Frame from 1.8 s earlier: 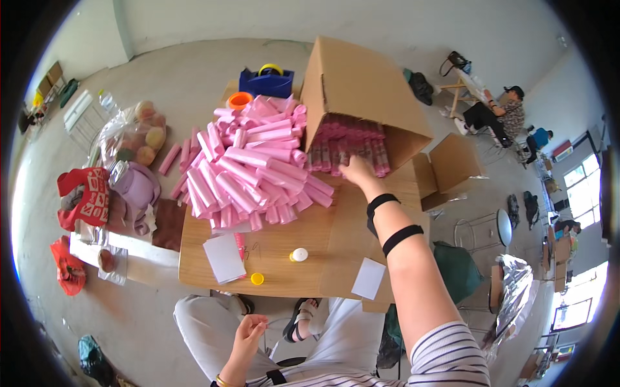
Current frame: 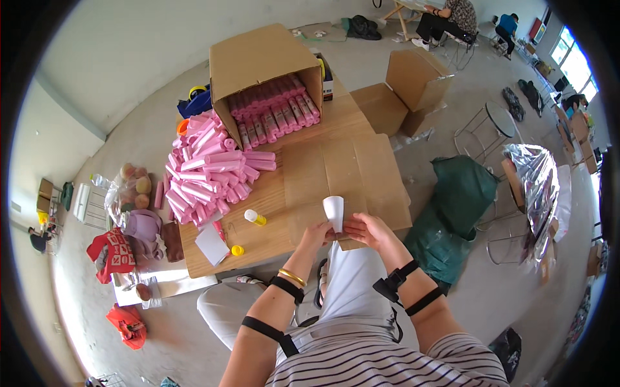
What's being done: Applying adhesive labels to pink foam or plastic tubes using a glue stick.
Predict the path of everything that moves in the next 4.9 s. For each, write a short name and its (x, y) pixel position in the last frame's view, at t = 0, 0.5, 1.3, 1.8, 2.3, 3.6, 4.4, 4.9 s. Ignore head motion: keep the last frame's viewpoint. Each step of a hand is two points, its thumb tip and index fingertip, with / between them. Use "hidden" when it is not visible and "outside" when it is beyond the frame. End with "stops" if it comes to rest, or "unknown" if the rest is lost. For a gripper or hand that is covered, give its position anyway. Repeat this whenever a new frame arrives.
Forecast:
white paper label with printed front: (334, 212) (350, 198) (284, 263) (244, 281) (238, 289) (318, 213) stops
pink plastic roll: (262, 164) (262, 164) (262, 164) (262, 164) (269, 166) (301, 231) (311, 282) (312, 286)
left hand: (332, 225)/(333, 226) (324, 228)/(325, 231) (288, 265)/(294, 257) (243, 284)/(248, 283) (235, 293)/(240, 292) (305, 231)/(308, 231) (297, 281)/(291, 275) (294, 290)/(291, 275)
right hand: (357, 214)/(351, 218) (352, 204)/(348, 214) (310, 260)/(311, 255) (290, 228)/(294, 230) (278, 168)/(278, 158) (331, 231)/(323, 226) (332, 270)/(325, 262) (342, 276)/(329, 265)

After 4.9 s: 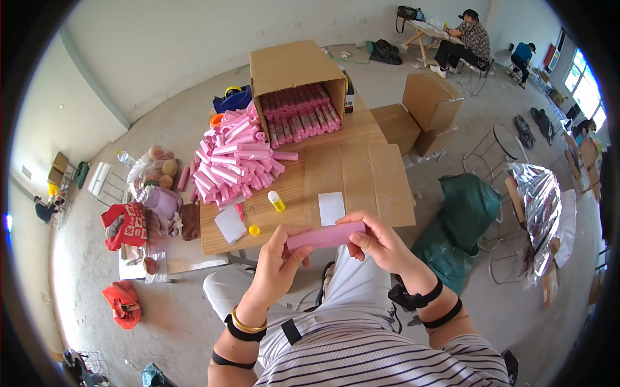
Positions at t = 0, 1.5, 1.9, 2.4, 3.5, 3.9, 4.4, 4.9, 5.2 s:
white paper label with printed front: (331, 208) (334, 205) (331, 207) (328, 214) (273, 234) (272, 249) (270, 257) (273, 277) (271, 278)
pink plastic roll: (325, 237) (337, 205) (339, 206) (336, 218) (271, 249) (273, 256) (273, 266) (275, 279) (274, 282)
left hand: (308, 246)/(307, 233) (328, 215)/(330, 218) (329, 214)/(328, 208) (321, 249)/(317, 216) (287, 254)/(287, 246) (282, 253)/(280, 248) (271, 261)/(273, 254) (263, 278)/(262, 270) (261, 280)/(262, 273)
right hand: (352, 233)/(341, 228) (349, 207)/(346, 207) (355, 208)/(349, 206) (356, 220)/(353, 220) (301, 245)/(304, 242) (300, 250)/(304, 245) (297, 269)/(293, 251) (295, 275)/(294, 264) (295, 277)/(295, 267)

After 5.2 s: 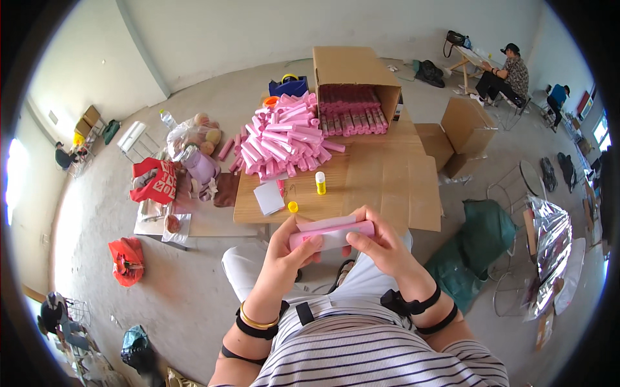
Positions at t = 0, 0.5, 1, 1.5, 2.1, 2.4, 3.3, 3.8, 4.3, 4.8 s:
white paper label with printed front: (328, 233) (326, 238) (327, 241) (327, 242) (334, 245) (331, 249) (330, 244) (325, 242) (318, 215) (284, 215)
pink plastic roll: (331, 236) (327, 238) (327, 241) (327, 242) (335, 244) (331, 249) (331, 244) (325, 242) (320, 215) (284, 216)
left hand: (316, 235)/(316, 231) (315, 238)/(312, 236) (314, 241)/(311, 238) (314, 242)/(311, 240) (316, 244)/(321, 238) (314, 243)/(317, 248) (318, 251)/(313, 243) (309, 240)/(299, 213) (298, 212)/(290, 196) (274, 209)/(294, 206)
right hand: (350, 236)/(348, 230) (344, 233)/(345, 230) (342, 233)/(340, 231) (342, 237)/(335, 235) (356, 233)/(348, 231) (361, 243)/(348, 244) (349, 248)/(343, 238) (346, 238)/(335, 233) (333, 224)/(339, 217) (324, 200)/(330, 190)

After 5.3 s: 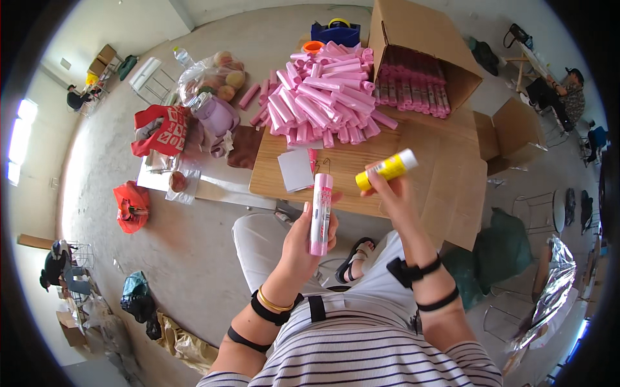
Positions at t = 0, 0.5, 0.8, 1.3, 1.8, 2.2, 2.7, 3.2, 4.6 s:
white paper label with printed front: (321, 214) (339, 249) (343, 282) (332, 290) (338, 299) (346, 305) (350, 294) (351, 289) (337, 265)
pink plastic roll: (321, 214) (339, 249) (343, 282) (332, 290) (338, 299) (346, 305) (349, 292) (350, 287) (335, 262)
yellow and white glue stick: (386, 169) (384, 264) (443, 221) (413, 311) (415, 288) (404, 288) (400, 281) (403, 271) (380, 268)
left hand: (307, 204)/(338, 196) (325, 238)/(345, 217) (326, 272)/(358, 247) (309, 285)/(351, 252) (344, 308)/(347, 271) (361, 310)/(353, 281) (363, 299)/(352, 283) (360, 293)/(356, 276) (348, 273)/(343, 251)
right hand: (368, 179)/(368, 170) (352, 270)/(364, 249) (405, 243)/(414, 211) (368, 327)/(387, 304) (370, 311)/(377, 292) (361, 310)/(368, 292) (364, 298)/(373, 282) (373, 288)/(375, 280) (362, 280)/(370, 267)

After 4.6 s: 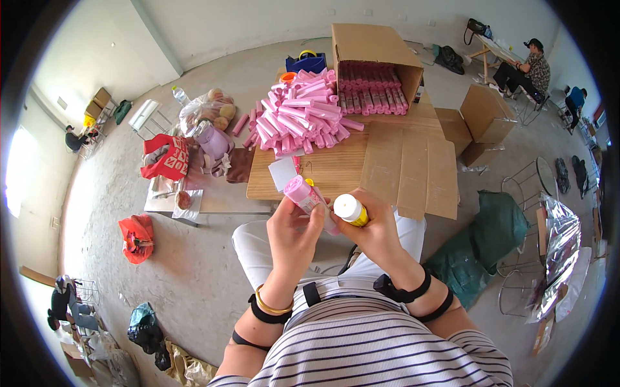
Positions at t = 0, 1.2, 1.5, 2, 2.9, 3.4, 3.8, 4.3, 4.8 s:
white paper label with printed front: (312, 204) (307, 203) (311, 207) (307, 204) (299, 197) (320, 207) (324, 213) (328, 227) (332, 220)
pink plastic roll: (310, 202) (306, 197) (312, 202) (297, 202) (299, 197) (320, 207) (324, 213) (330, 219) (332, 218)
yellow and white glue stick: (351, 210) (354, 210) (352, 205) (341, 205) (369, 192) (370, 225) (363, 232) (357, 236) (370, 229)
left hand: (320, 206)/(314, 191) (318, 205)/(311, 188) (315, 211)/(311, 190) (312, 206)/(306, 189) (294, 195)/(294, 177) (299, 193)/(326, 190) (308, 196)/(330, 186) (318, 200)/(340, 195) (319, 201)/(343, 203)
right hand: (336, 218)/(340, 206) (350, 220)/(356, 191) (352, 217)/(354, 186) (343, 221)/(342, 189) (364, 203)/(361, 180) (340, 246)/(343, 212) (336, 251)/(334, 218) (334, 252)/(331, 222) (342, 243)/(346, 211)

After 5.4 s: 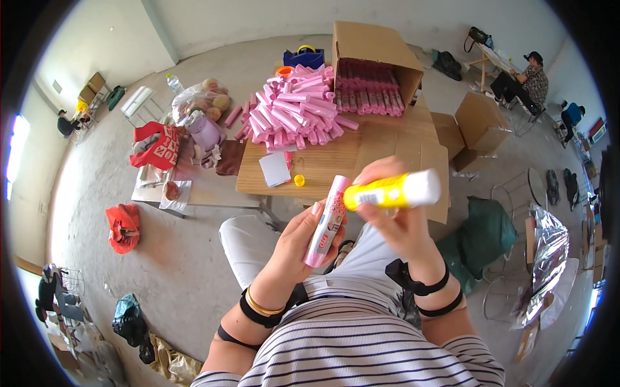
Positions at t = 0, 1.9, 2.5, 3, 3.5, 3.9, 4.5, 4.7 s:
white paper label with printed front: (327, 222) (158, 189) (290, 181) (302, 181) (369, 165) (419, 178) (360, 207) (395, 155)
pink plastic roll: (327, 222) (158, 189) (290, 181) (301, 182) (369, 165) (419, 178) (360, 207) (395, 155)
yellow and white glue stick: (391, 193) (388, 173) (348, 158) (337, 152) stops
left hand: (315, 203)/(344, 211) (221, 169)/(224, 152) (276, 173)/(288, 167) (291, 171)/(311, 168) (323, 189)/(325, 178) (310, 210)/(314, 205) (293, 200)/(298, 200) (282, 190)/(287, 189)
right hand: (356, 203)/(366, 179) (372, 178)/(373, 175) (336, 167)/(344, 163) (336, 166)/(345, 158) (382, 166)/(374, 161) (455, 162)/(435, 159) (416, 166)/(414, 160) (387, 166)/(381, 166)

